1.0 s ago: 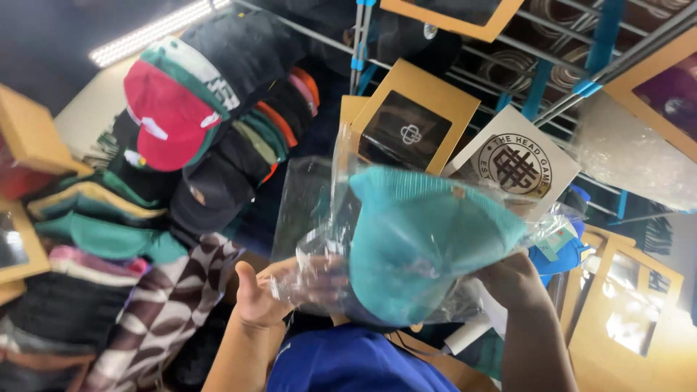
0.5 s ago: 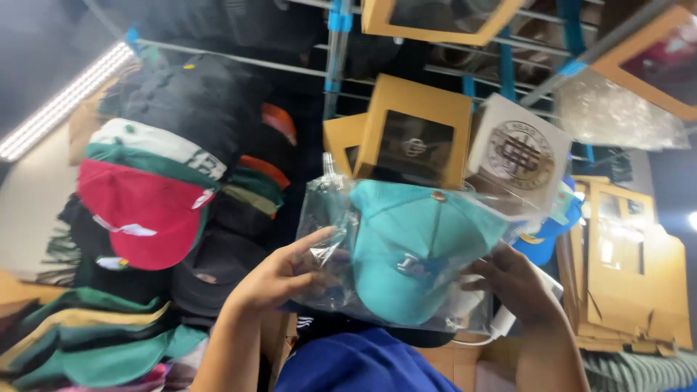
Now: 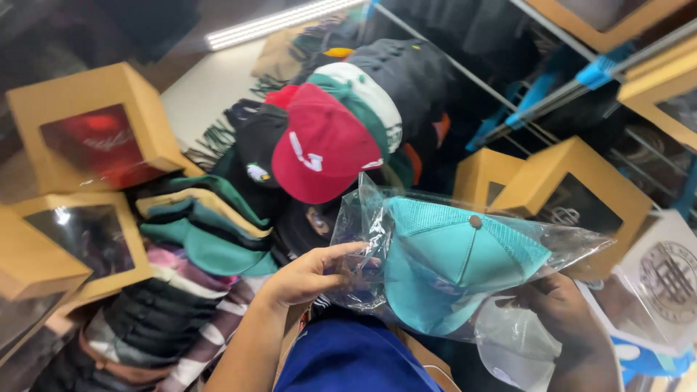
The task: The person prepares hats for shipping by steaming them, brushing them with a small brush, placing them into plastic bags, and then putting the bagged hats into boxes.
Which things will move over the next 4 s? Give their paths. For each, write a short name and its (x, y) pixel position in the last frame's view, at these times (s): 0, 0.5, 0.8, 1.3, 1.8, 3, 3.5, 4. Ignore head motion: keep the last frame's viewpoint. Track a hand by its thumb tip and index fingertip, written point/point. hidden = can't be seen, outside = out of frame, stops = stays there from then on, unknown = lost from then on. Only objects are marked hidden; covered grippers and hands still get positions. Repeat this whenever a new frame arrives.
teal cap in clear plastic bag: (452, 261) (362, 241) (372, 277) (453, 351) (474, 316) (418, 265) (328, 264) (328, 264)
window box with gray Red Sox cap: (30, 281) (30, 281) (30, 281) (30, 281) (30, 281) (30, 281) (30, 281) outside
left hand: (352, 281)/(372, 246) (248, 281)/(297, 256) (252, 334)/(307, 291) outside/(401, 373) (424, 382)/(405, 331) (362, 302)/(353, 280) (117, 348)/(103, 339) outside
right hand: (518, 287)/(505, 276) (429, 254)/(417, 235) (434, 284)/(425, 260) (503, 357)/(500, 338) (523, 340)/(526, 330) (490, 249)/(501, 227) (286, 258)/(272, 249) (158, 143)/(186, 132)

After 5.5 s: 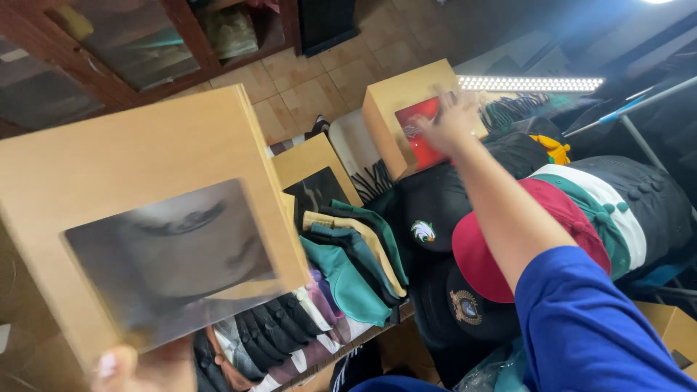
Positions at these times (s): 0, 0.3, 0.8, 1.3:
window box with gray Red Sox cap: (147, 223) (344, 157) (458, 99) (463, 99)
window box with red cap: (420, 120) (455, 110) (396, 119) (396, 119)
left hand: (116, 365)/(135, 370) (304, 238)/(286, 213) (445, 141)/(410, 146) (328, 231)/(290, 200)
right hand: (417, 123)/(438, 92) (410, 160)/(412, 119) (507, 104)/(529, 84) (382, 160)/(377, 137)

